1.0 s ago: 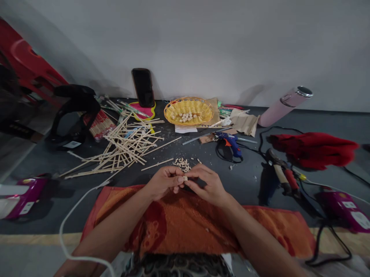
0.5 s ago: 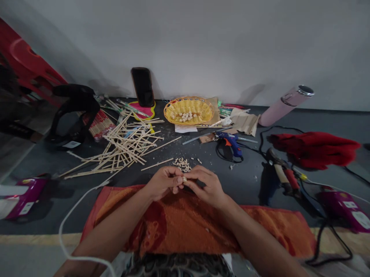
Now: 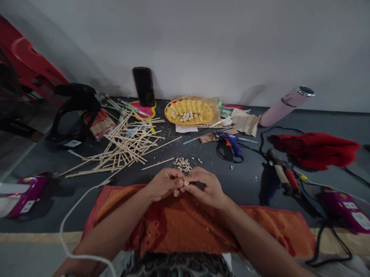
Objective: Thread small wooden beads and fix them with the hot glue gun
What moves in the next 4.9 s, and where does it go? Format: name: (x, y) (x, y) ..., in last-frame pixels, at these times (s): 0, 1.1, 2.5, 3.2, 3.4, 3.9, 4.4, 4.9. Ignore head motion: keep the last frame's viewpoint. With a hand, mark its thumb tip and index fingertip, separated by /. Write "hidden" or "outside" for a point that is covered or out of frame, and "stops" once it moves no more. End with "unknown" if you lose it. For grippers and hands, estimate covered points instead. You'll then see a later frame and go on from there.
right hand: (187, 187)/(184, 181) (188, 185)/(184, 178) (188, 186)/(185, 178) (188, 183)/(184, 174) (189, 183)/(184, 174) (188, 181)/(183, 175) (189, 183)/(184, 172) (188, 181)/(183, 176)

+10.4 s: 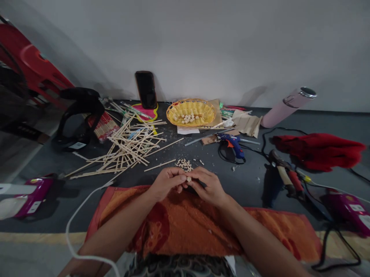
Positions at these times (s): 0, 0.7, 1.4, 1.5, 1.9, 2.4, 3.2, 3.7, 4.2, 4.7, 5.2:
small cluster of wooden beads: (189, 179) (188, 179) (188, 178) (188, 178) (187, 176) (188, 176) (185, 176) (188, 179) (188, 179) (188, 178) (189, 118)
left hand: (187, 176)/(187, 181) (188, 178)/(188, 180) (187, 176)/(188, 179) (187, 176)/(187, 179) (186, 175)/(188, 179) (187, 175)/(185, 179) (187, 179)/(183, 175) (187, 178)/(188, 177) (187, 178)/(187, 181) (187, 178)/(186, 178) (184, 178)/(175, 175)
right hand: (190, 182)/(184, 175) (190, 181)/(185, 176) (193, 180)/(188, 175) (194, 179)/(188, 176) (200, 174)/(199, 179) (194, 177)/(189, 175) (197, 176)/(195, 174) (192, 182)/(188, 177) (190, 182)/(186, 177) (193, 179)/(187, 175) (192, 120)/(190, 118)

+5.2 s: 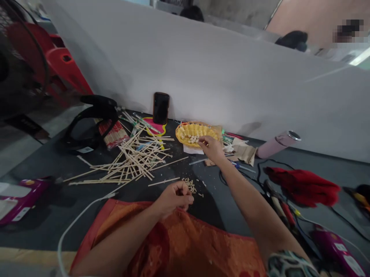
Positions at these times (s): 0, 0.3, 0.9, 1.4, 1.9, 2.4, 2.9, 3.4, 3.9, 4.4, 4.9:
left hand: (194, 199)/(184, 195) (191, 196)/(183, 192) (189, 193)/(182, 190) (188, 191)/(181, 190) (177, 175)/(177, 186) (169, 166)/(169, 174) (167, 179)/(166, 180) (177, 182)/(180, 178) (189, 192)/(196, 188) (193, 199)/(199, 191) (194, 203)/(205, 197)
right hand: (201, 142)/(199, 140) (188, 136)/(187, 136) (186, 136)/(185, 134) (189, 135)/(186, 136) (206, 152)/(215, 160) (218, 195)/(220, 199) (208, 199)/(201, 196) (204, 196)/(196, 192) (198, 197)/(196, 192) (205, 198)/(199, 196) (202, 202)/(199, 199)

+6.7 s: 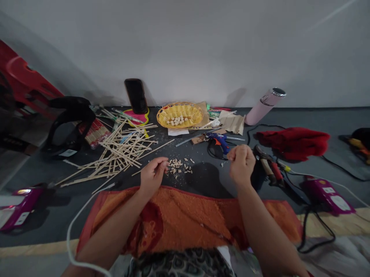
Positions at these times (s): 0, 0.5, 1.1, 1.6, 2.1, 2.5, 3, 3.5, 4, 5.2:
right hand: (239, 147)/(232, 156) (231, 164)/(228, 164) (227, 162)/(228, 167) (261, 181)/(261, 190) (225, 154)/(219, 153) (202, 160)/(204, 169) (221, 152)/(219, 156) (207, 164)/(204, 152) (206, 162)/(204, 162) (200, 148)/(198, 148)

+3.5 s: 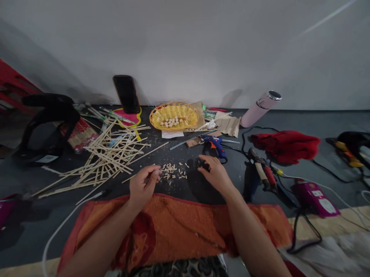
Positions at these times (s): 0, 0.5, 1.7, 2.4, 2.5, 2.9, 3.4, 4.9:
blue hot glue gun: (214, 142) (214, 142) (214, 142) (214, 142) (214, 142) (214, 142) (214, 142) (197, 157)
tiny wooden bead: (160, 168) (162, 168) (160, 167) (155, 163) (152, 162) (169, 175) (167, 173) (159, 164)
left hand: (157, 173)/(159, 168) (159, 174)/(161, 169) (158, 173)/(161, 168) (153, 168)/(155, 163) (149, 166)/(152, 161) (165, 181)/(170, 178) (164, 179)/(169, 175) (158, 168)/(160, 164)
right hand: (202, 168)/(199, 157) (200, 167)/(198, 166) (195, 152)/(193, 152) (198, 157)/(197, 158) (194, 154)/(195, 159) (155, 147)/(163, 154) (158, 147)/(156, 143) (197, 170)/(193, 165)

